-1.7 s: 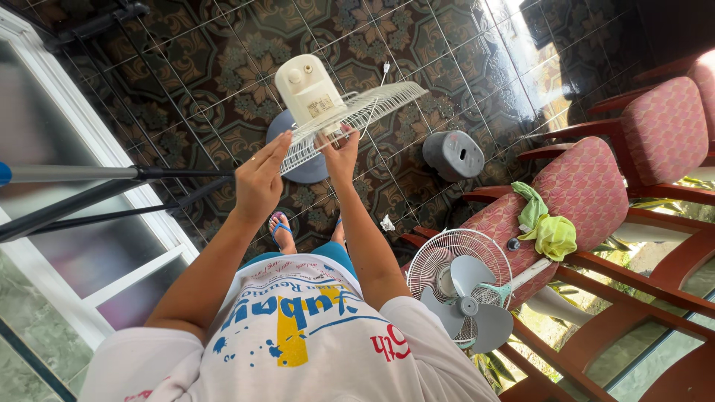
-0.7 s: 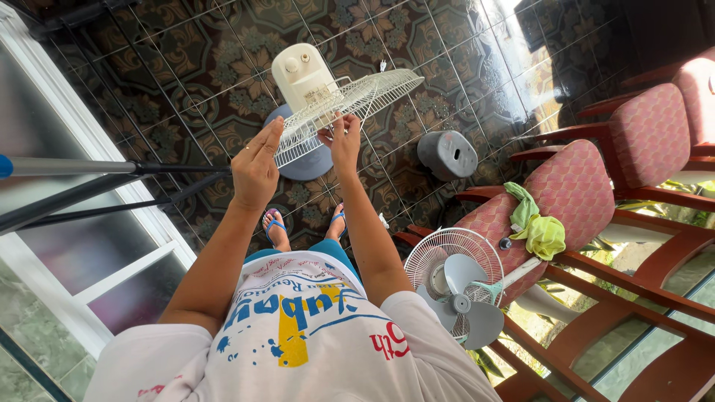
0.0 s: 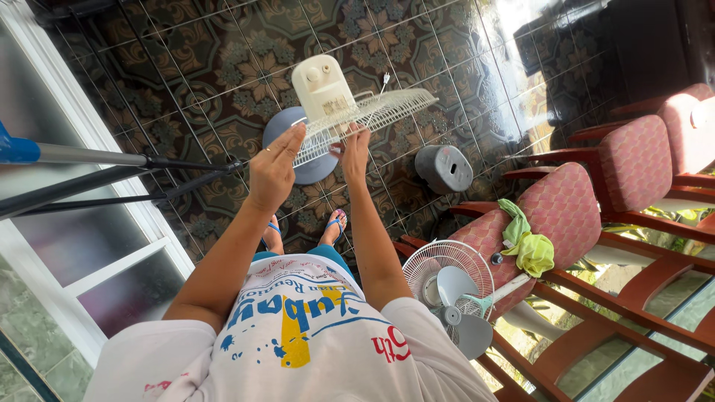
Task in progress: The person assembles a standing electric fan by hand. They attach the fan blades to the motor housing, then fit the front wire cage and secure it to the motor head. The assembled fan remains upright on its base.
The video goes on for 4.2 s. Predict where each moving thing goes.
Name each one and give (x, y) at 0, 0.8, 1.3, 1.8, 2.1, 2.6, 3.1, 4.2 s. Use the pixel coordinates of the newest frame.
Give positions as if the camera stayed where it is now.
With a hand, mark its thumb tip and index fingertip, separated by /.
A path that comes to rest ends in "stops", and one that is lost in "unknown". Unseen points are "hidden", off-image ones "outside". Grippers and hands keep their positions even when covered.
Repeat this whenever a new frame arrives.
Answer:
left hand: (286, 148)/(302, 125) (286, 151)/(302, 130) (286, 152)/(302, 132) (287, 150)/(302, 132) (287, 151)/(302, 132) (285, 151)/(299, 131) (285, 154)/(301, 135) (288, 159)/(304, 143)
right hand: (350, 126)/(348, 130) (351, 127)/(349, 128) (350, 129)/(352, 127) (343, 130)/(356, 122) (350, 126)/(343, 128) (343, 126)/(335, 138) (342, 128)/(327, 142) (338, 139)/(340, 139)

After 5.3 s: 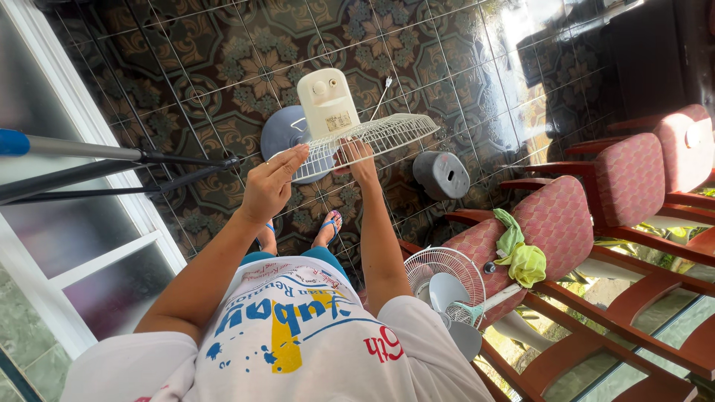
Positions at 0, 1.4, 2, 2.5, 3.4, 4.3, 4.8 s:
white standing fan with rear wire cage: (335, 124) (336, 134) (338, 162) (338, 162) (338, 162) (338, 162) (347, 143)
gray three-blade fan propeller: (450, 313) (450, 313) (450, 313) (457, 307) (427, 282) (383, 223) (382, 234)
left hand: (289, 165)/(307, 150) (310, 176)/(317, 160) (430, 304)/(436, 304) (441, 324)/(444, 323) (407, 310)/(418, 267) (355, 270)/(369, 235) (341, 180)/(344, 172)
right hand: (345, 139)/(339, 148) (369, 171)/(347, 167) (432, 300)/(430, 292) (456, 320)/(463, 323) (433, 301)/(434, 292) (401, 239)/(391, 228) (402, 237)/(385, 225)

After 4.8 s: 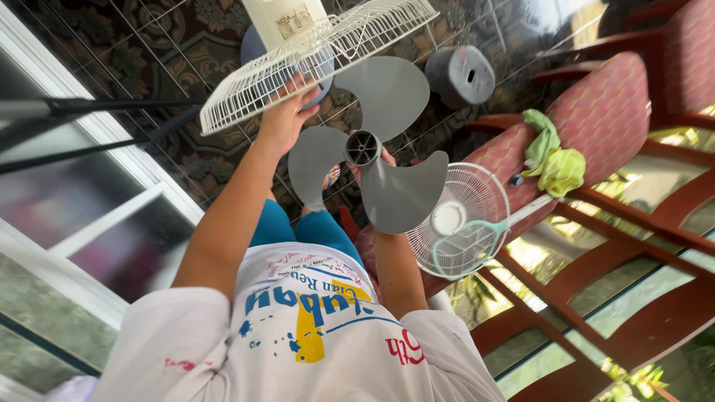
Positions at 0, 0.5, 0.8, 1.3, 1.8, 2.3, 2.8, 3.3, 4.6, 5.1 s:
white standing fan with rear wire cage: (299, 36) (283, 38) (284, 45) (286, 52) (300, 59) (305, 59) (318, 55) (326, 61) (323, 62) (320, 62)
gray three-blade fan propeller: (363, 147) (345, 136) (341, 134) (335, 117) (334, 116) (333, 119) (341, 121) (347, 120) (355, 119) (359, 126)
left hand: (299, 89)/(305, 77) (300, 73)/(300, 62) (303, 78)/(302, 72) (302, 82)/(298, 72) (299, 85)/(299, 70) (300, 94)/(301, 72) (301, 107)/(303, 76) (268, 161)/(287, 144) (295, 23)/outside (291, 26)/outside
right hand: (385, 148)/(364, 137) (365, 150)/(351, 135) (359, 148)/(347, 131) (345, 132)/(339, 112) (340, 127)/(344, 106) (346, 124)/(353, 109) (350, 124)/(361, 107) (348, 131)/(362, 109) (352, 148)/(367, 123) (360, 141)/(371, 123)

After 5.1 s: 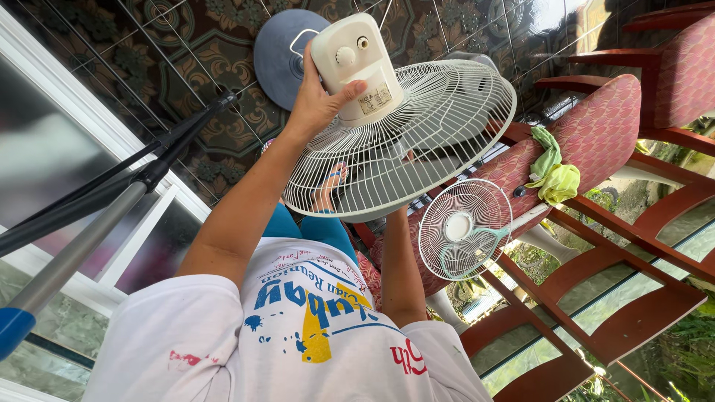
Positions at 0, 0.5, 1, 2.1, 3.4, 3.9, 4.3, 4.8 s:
white standing fan with rear wire cage: (371, 103) (369, 107) (369, 108) (371, 110) (371, 115) (371, 115) (370, 117) (376, 122)
gray three-blade fan propeller: (397, 156) (392, 157) (394, 156) (396, 156) (382, 168) (385, 161) (379, 161) (383, 167)
left hand: (363, 87)/(326, 37) (360, 91)/(318, 38) (359, 93)/(313, 37) (360, 92)/(315, 38) (286, 134)/(284, 124) (330, 112)/(310, 62) (341, 235)/(359, 166) (335, 208)/(334, 165)
right hand: (397, 171)/(405, 150) (391, 173)/(402, 152) (389, 179)/(402, 159) (381, 178)/(399, 158) (377, 172)/(406, 155) stops

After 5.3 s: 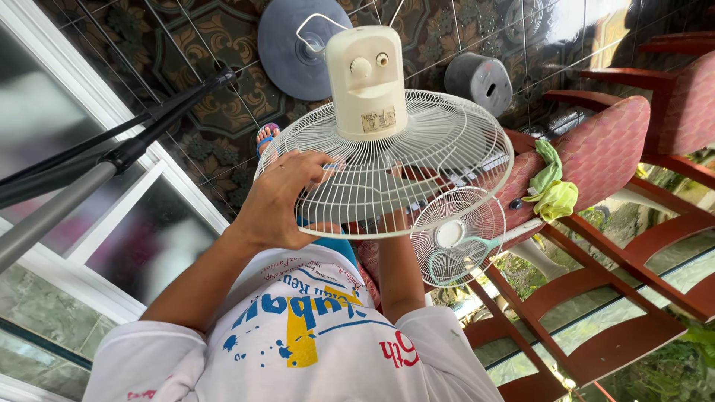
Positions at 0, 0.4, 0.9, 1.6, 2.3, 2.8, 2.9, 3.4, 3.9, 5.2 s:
white standing fan with rear wire cage: (372, 122) (367, 129) (376, 114) (375, 131) (376, 133) (368, 135) (365, 136) (364, 137) (355, 116) (350, 108)
gray three-blade fan propeller: (377, 171) (377, 177) (367, 168) (363, 182) (368, 181) (369, 182) (367, 183) (370, 187) (365, 167) (342, 164)
left hand: (339, 233)/(320, 180) (330, 240)/(311, 187) (298, 211)/(302, 217) (328, 182)/(338, 187) (328, 186)/(336, 189) (334, 197)/(339, 199) (334, 199)/(340, 200) (342, 204)/(346, 204) (319, 183)/(322, 179) (281, 128)/(289, 119)
right hand: (375, 169)/(396, 152) (385, 165)/(403, 147) (390, 159)/(407, 141) (392, 153)/(408, 134) (394, 151)/(408, 133) (398, 152)/(410, 135) (398, 152)/(410, 135) (394, 155)/(405, 138) (368, 167)/(385, 154) (353, 159)/(380, 142)

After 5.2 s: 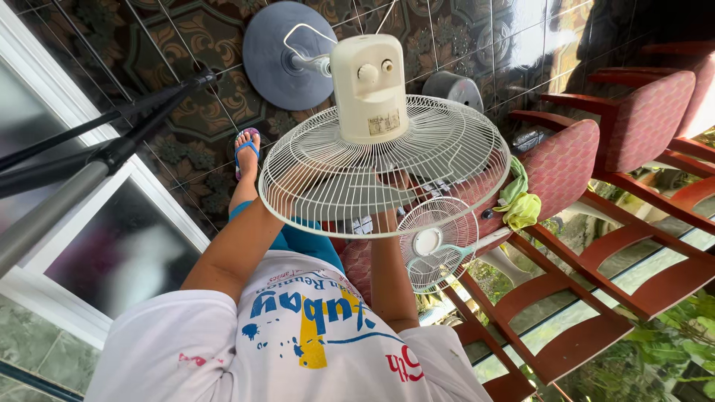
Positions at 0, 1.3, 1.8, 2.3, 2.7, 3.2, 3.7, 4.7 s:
white standing fan with rear wire cage: (375, 125) (372, 117) (375, 117) (376, 123) (381, 130) (381, 130) (383, 134) (390, 123)
left hand: (315, 142)/(319, 133) (324, 140)/(324, 124) (324, 142)/(321, 125) (320, 144)/(315, 126) (277, 199)/(274, 174) (278, 117)/(281, 90) (323, 133)/(331, 109) (337, 118)/(336, 85)
right hand: (375, 173)/(398, 157) (367, 164)/(389, 149) (365, 167)/(387, 155) (365, 173)/(388, 161) (365, 179)/(388, 167) (356, 188)/(377, 178) (354, 188)/(374, 179) (364, 183)/(380, 177)

